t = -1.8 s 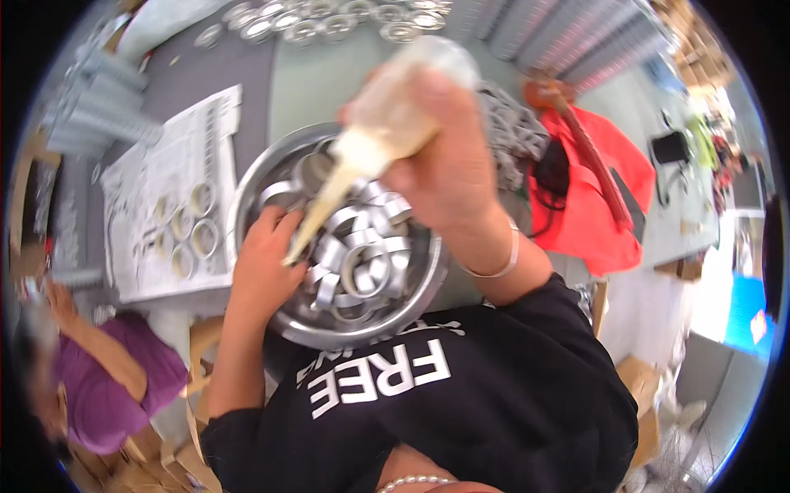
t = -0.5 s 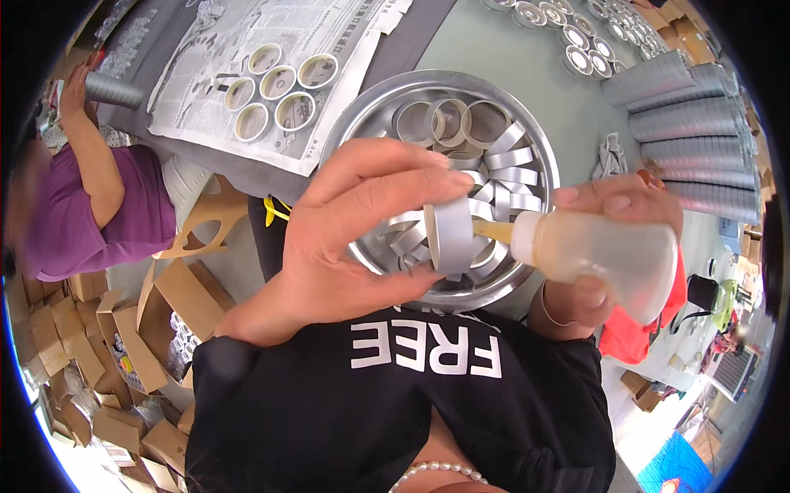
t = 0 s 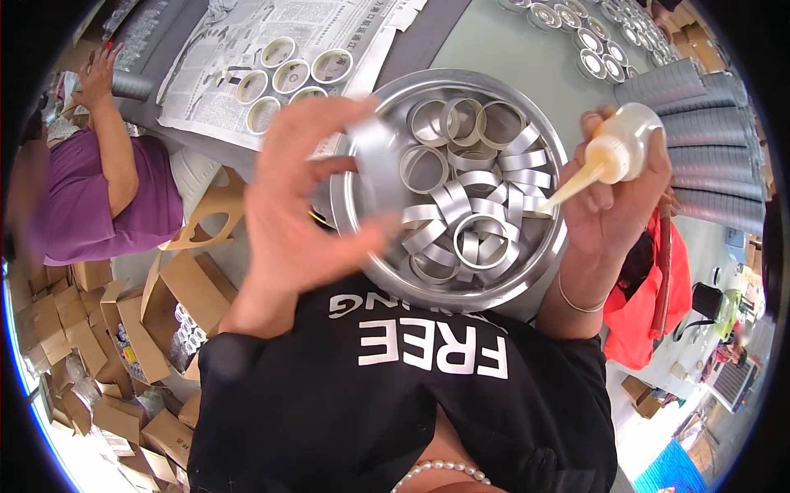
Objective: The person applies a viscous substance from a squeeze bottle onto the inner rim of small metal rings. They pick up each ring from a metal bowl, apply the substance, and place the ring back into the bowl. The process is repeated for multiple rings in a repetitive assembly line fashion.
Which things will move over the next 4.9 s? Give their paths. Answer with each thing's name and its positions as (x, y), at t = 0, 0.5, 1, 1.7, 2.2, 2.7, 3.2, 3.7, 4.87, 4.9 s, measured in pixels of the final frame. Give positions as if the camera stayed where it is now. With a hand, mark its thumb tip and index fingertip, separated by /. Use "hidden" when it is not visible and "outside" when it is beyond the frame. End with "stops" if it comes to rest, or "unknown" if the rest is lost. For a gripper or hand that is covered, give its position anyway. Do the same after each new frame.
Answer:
translucent squeeze bottle: (621, 145) (644, 157) (656, 166) (660, 170) (666, 174) (582, 288) (588, 276) (611, 195) (647, 222) (642, 231)
silver metal ring: (377, 166) (227, 82) (227, 82) (227, 82) (227, 82) hidden hidden hidden hidden hidden
silver metal ring: hidden hidden hidden (422, 11) (436, 10) (448, 188) (459, 189) (477, 222) (316, 85) (316, 85)
left hand: (386, 208)/(375, 115) (391, 147)/(405, 90) (460, 147)/(478, 121) (433, 59)/(445, 22) (440, 33)/outside (408, 142)/(465, 177) (457, 246)/(459, 139) (451, 252)/(491, 214) (412, 130)/(442, 121) (391, 113)/(441, 128)
right hand: (662, 137)/(606, 108) (687, 163)/(635, 115) (700, 176)/(650, 119) (701, 182)/(654, 128) (703, 196)/(668, 140) (520, 323)/(626, 270) (536, 309)/(624, 239) (646, 195)/(608, 138) (674, 247)/(681, 162) (654, 268)/(686, 177)

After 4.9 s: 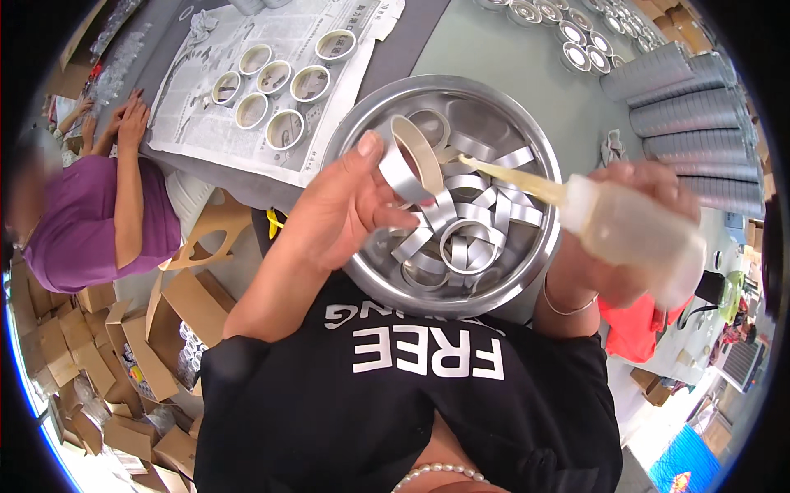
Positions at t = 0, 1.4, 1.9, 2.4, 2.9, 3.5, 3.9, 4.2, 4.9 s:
translucent squeeze bottle: (630, 232) (589, 151) (625, 147) (642, 156) (628, 220) (569, 291) (593, 224) (601, 138) (638, 155)
silver metal ring: (411, 159) (437, 244) (337, 146) (290, 103) stops
silver metal ring: hidden hidden (396, 185) (404, 187) (422, 201) (428, 223) (458, 243) (347, 166) (280, 142)
left hand: (367, 129)/(422, 139) (423, 242)/(443, 188) (303, 150)/(290, 100) (391, 205)/(416, 165) (382, 170)/(429, 174) (433, 275)/(429, 165) (432, 263)/(473, 224) (357, 211)/(339, 131) (413, 147)/(449, 111)
right hand: (642, 270)/(674, 171) (629, 134)/(558, 111) (671, 144)/(612, 103) (686, 160)/(630, 109) (661, 255)/(655, 150) (519, 332)/(613, 250) (601, 243)/(601, 162) (644, 132)/(587, 110) (683, 157)/(627, 112)

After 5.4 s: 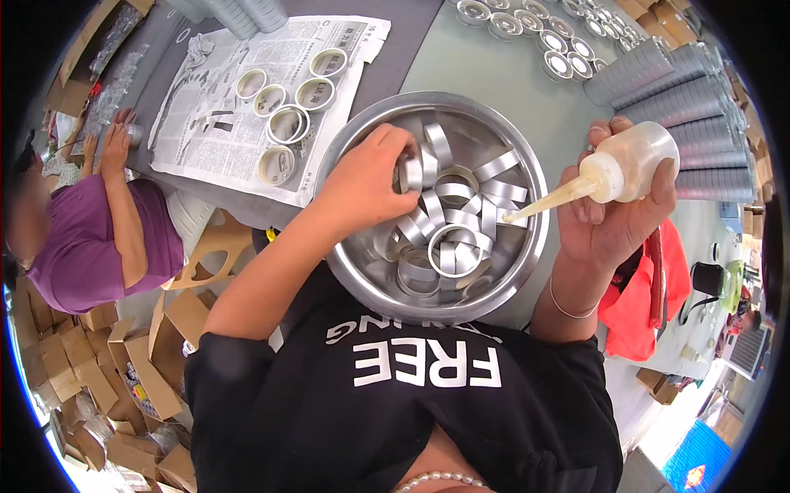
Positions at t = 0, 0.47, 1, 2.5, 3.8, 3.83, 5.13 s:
translucent squeeze bottle: (630, 164) (630, 167) (557, 292) (604, 147) (626, 160) (630, 162) (552, 291)
silver metal ring: (409, 175) (404, 178) (414, 217) (255, 172) (256, 102) stops
silver metal ring: hidden hidden hidden (419, 164) (418, 159) (417, 160) (415, 237)
left hand: (412, 201)/(417, 150) (384, 197)/(400, 158) (379, 186)/(427, 209) (272, 184)/(247, 159) (427, 185)/(422, 139) (424, 187)/(420, 141) (419, 275)/(425, 195)
right hand: (676, 167)/(615, 115) (680, 175)/(619, 118) (510, 345)/(605, 253) (646, 141)/(589, 108) (678, 160)/(633, 117) (676, 164)/(631, 121) (496, 324)/(583, 254)

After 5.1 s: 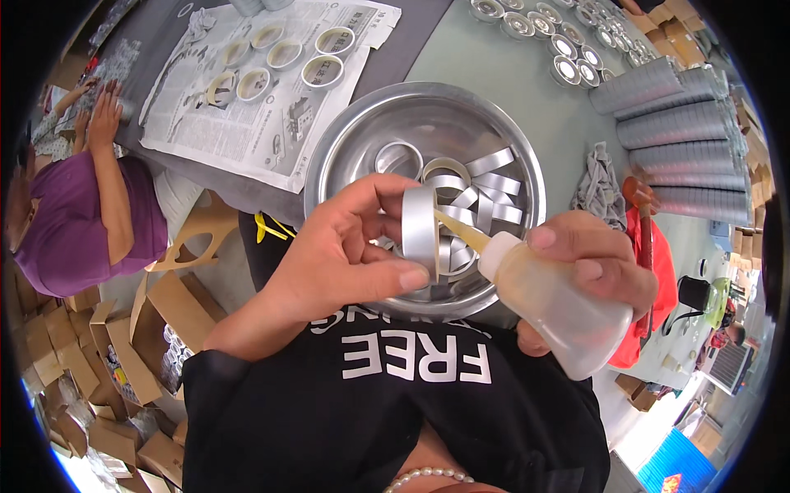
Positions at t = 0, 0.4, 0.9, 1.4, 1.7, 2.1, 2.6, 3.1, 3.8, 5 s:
translucent squeeze bottle: (558, 299) (579, 237) (618, 161) (627, 173) (618, 251) (552, 292) (582, 267) (615, 156) (618, 169) (554, 292)
silver metal ring: (420, 234) (436, 260) (274, 145) (250, 115) stops
silver metal ring: (399, 161) (399, 161) (399, 161) (403, 168) (417, 177) (429, 218) (449, 240) (299, 157) (302, 91) (302, 91)
silver metal ring: hidden hidden hidden hidden hidden hidden hidden (396, 174) (406, 164) (422, 223)
left hand: (421, 274)/(428, 190) (409, 282)/(441, 218) (288, 158)/(263, 114) (387, 183)/(427, 153) (378, 143)/(420, 160) (406, 195)/(442, 186) (430, 273)/(460, 208) (315, 181)/(294, 122) (399, 189)/(427, 148) (429, 263)/(430, 174)
right hand: (497, 328)/(594, 266) (587, 258)/(584, 169) (659, 157)/(600, 123) (673, 178)/(616, 128) (612, 302)/(657, 204) (499, 326)/(595, 263) (547, 301)/(608, 198) (654, 152)/(604, 122) (656, 171)/(612, 135) (504, 321)/(593, 256)

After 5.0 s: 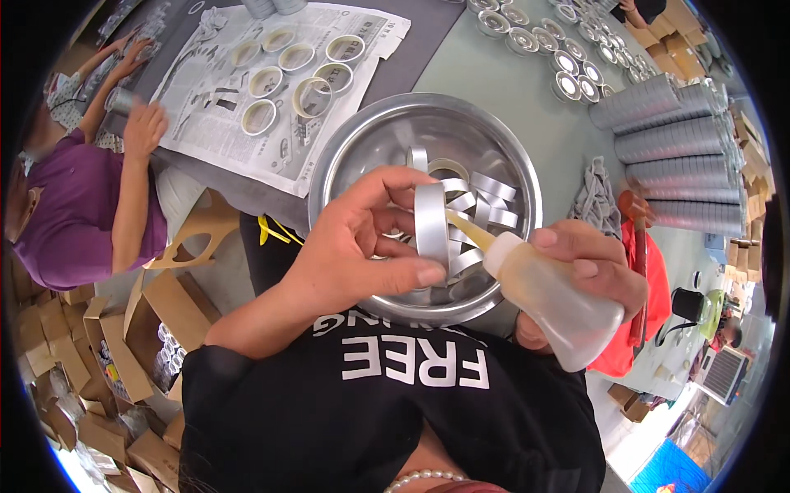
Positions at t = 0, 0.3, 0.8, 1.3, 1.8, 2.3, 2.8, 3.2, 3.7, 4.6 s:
translucent squeeze bottle: (553, 297) (579, 259) (623, 179) (620, 182) (661, 210) (663, 210) (665, 211) (663, 212) (674, 216) (668, 205)
silver metal ring: (431, 230) (453, 251) (282, 170) (277, 139) stops
left hand: (435, 269)/(439, 185) (425, 271)/(460, 220) (296, 185)/(276, 138) (422, 212)/(412, 154) unknown
right hand: (506, 325)/(589, 264) (576, 285)/(595, 205) (656, 177)/(610, 143) (651, 185)/(615, 151) (681, 207)/(649, 174) (690, 222)/(670, 184) (690, 222)/(664, 175) (689, 225)/(669, 180) (698, 233)/(682, 191) (691, 217)/(675, 183)

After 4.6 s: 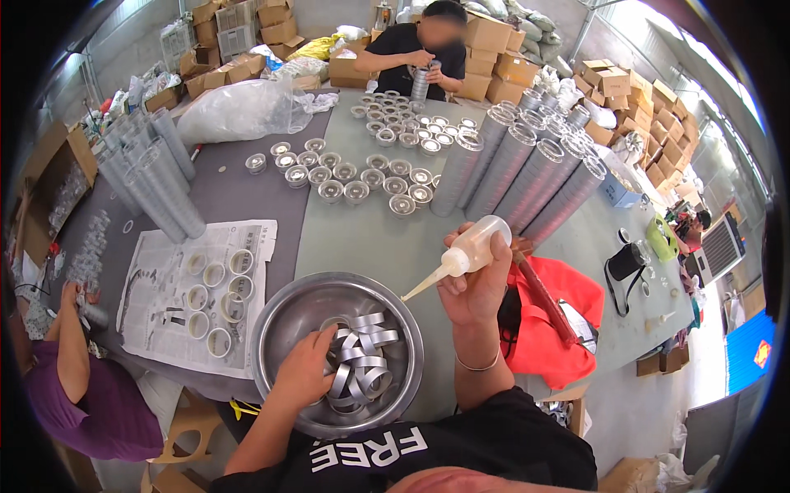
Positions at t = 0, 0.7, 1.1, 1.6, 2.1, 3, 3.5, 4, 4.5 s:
translucent squeeze bottle: (475, 246) (491, 251) (497, 251) (501, 251) (504, 252) (495, 250) (476, 294) (413, 383) (399, 383)
silver metal ring: hidden hidden hidden (324, 366) (314, 360) (299, 341) (307, 356) (331, 378) (323, 380)
left hand: (338, 373)/(333, 331) (337, 369)/(326, 333) (337, 367)/(326, 334) (337, 373)/(336, 339) (330, 373)/(313, 337) (314, 351)/(290, 321) (296, 364)/(313, 324) (285, 362)/(345, 361) (348, 415)/(315, 343)
right hand: (503, 235)/(469, 228) (519, 241)/(486, 231) (529, 243)/(489, 229) (533, 241)/(492, 228) (535, 243)/(498, 228) (526, 240)/(490, 227) (513, 299)/(474, 245) (404, 426)/(423, 353) (384, 412)/(404, 352)

